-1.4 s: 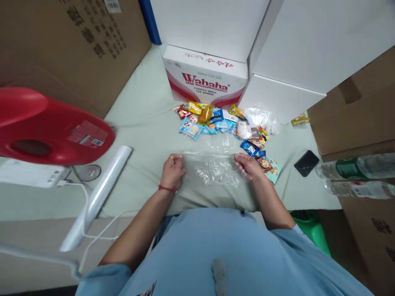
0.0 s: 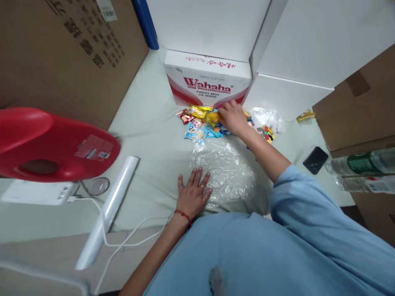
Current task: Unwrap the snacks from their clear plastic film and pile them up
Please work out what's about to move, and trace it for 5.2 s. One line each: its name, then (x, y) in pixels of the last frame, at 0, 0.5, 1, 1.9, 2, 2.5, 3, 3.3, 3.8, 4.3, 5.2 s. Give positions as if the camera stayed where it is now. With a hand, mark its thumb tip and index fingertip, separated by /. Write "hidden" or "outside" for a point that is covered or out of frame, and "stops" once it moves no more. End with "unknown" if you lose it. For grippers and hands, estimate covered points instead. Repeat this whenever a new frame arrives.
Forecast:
clear plastic film sheet: (222, 171) (222, 171) (222, 171) (222, 171) (222, 171) (218, 178) (220, 166) (218, 162) (208, 170) (208, 170) (207, 174)
golden yellow snack packet: (214, 118) (217, 170) (217, 176) (217, 176) (217, 176) (217, 176) (223, 178) (221, 175) (213, 179) (220, 183) (214, 184)
cream and red snack packet: (263, 132) (263, 132) (262, 132) (215, 172) (216, 172) (219, 172) (221, 172) (219, 169) (214, 174) (220, 178) (214, 179)
left hand: (209, 188)/(210, 174) (201, 189)/(204, 174) (198, 191)/(201, 176) (198, 191)/(199, 175) (194, 191)/(197, 176) (185, 195)/(197, 189) (213, 178)/(224, 177) (204, 175)/(216, 169) (178, 158)/(176, 159) (215, 179)/(219, 173) (213, 182)/(216, 181)
right hand: (219, 116)/(218, 114) (218, 182)/(217, 168) (258, 141)/(255, 141) (219, 177)/(214, 170) (220, 177)/(215, 170) (228, 201)/(226, 193) (230, 180)/(226, 181) (223, 163)/(222, 165) (219, 169)/(218, 174) (223, 171)/(223, 175) (217, 182)/(212, 182)

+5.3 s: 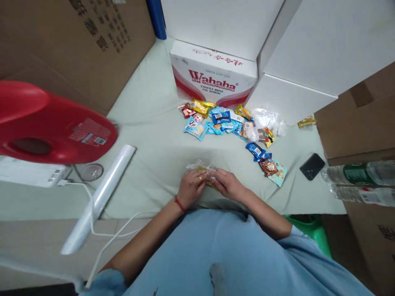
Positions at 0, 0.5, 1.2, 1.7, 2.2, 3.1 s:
clear plastic film sheet: (202, 171) (208, 176) (208, 177) (217, 177) (214, 177) (203, 172)
cream and red snack packet: (209, 176) (208, 176) (205, 176) (211, 175) (210, 173) (206, 167)
left hand: (207, 179)/(212, 177) (198, 155)/(203, 153) (191, 169)/(186, 165) (207, 176)/(214, 176) (208, 191)/(221, 180) (190, 198)/(197, 200)
right hand: (212, 181)/(206, 178) (208, 187)/(203, 188) (203, 185)/(203, 186) (211, 191)/(202, 187) (232, 185)/(232, 186) (203, 178)/(203, 170)

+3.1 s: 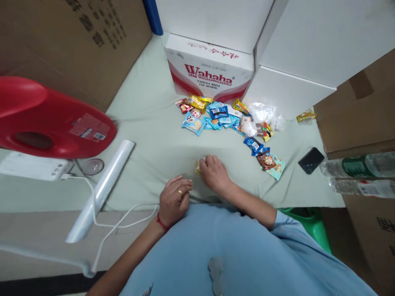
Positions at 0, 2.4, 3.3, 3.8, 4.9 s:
crumpled clear plastic film: (249, 127) (249, 127) (220, 154) (225, 163) (215, 160)
left hand: (186, 190)/(194, 192) (189, 187)/(189, 178) (208, 159)/(206, 162) (223, 169)/(217, 165) (206, 157)/(207, 163)

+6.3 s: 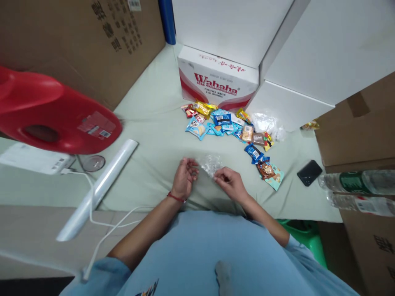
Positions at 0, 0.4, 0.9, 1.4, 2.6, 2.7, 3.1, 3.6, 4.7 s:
crumpled clear plastic film: (210, 165) (216, 159) (211, 161) (214, 164) (212, 160) (210, 161) (208, 166) (211, 164) (215, 170)
left hand: (188, 158)/(193, 163) (222, 176)/(218, 172) (212, 164)/(207, 164) (215, 167)/(209, 167) (211, 170)/(207, 166) (206, 165)/(201, 165) (197, 159)/(191, 160) (212, 171)/(205, 158) (193, 155)/(189, 158)
right hand: (215, 178)/(215, 180) (224, 162)/(227, 163) (239, 164)/(238, 164) (220, 175)/(219, 177) (215, 167)/(215, 168) (216, 169)/(216, 171) (222, 181)/(220, 176) (219, 166)/(216, 166) (219, 155)/(218, 154)

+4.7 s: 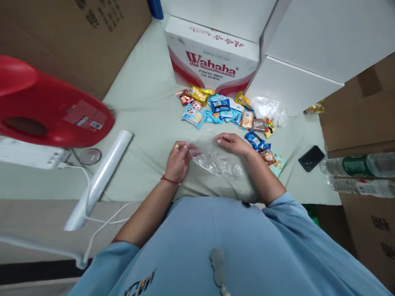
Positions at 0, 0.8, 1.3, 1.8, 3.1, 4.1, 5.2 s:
light blue snack packet: (194, 117) (194, 117) (194, 117) (194, 117) (194, 117) (194, 117) (217, 154)
left hand: (190, 143)/(186, 147) (202, 141)/(197, 145) (181, 138)/(180, 141) (199, 169)/(207, 163) (191, 172)/(196, 164) (203, 160)/(207, 146) (200, 159)/(201, 144)
right hand: (217, 142)/(216, 141) (233, 141)/(232, 145) (245, 138)/(247, 143) (241, 145)/(242, 147) unknown

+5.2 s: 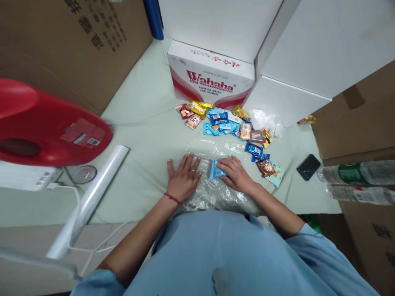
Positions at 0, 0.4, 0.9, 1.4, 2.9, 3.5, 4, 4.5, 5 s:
crumpled clear plastic film: (213, 177) (213, 177) (213, 177) (213, 177) (211, 170) (209, 159) (209, 160) (210, 157) (210, 157)
cream and red snack packet: (193, 122) (193, 122) (211, 134) (217, 169) stops
left hand: (200, 172)/(202, 157) (198, 171)/(201, 157) (198, 171)/(200, 158) (198, 171)/(201, 158) (184, 184)/(191, 183) (184, 172)/(185, 174) (185, 160)/(185, 163) (206, 177)/(216, 167) (211, 172)/(217, 167)
right hand: (220, 178)/(212, 167) (205, 131)/(196, 128) (212, 141)/(205, 129) (220, 178)/(213, 162) (237, 175)/(232, 176) (232, 165)/(230, 166) (224, 160)/(221, 156) (214, 165)/(209, 164) (216, 146)/(215, 144)

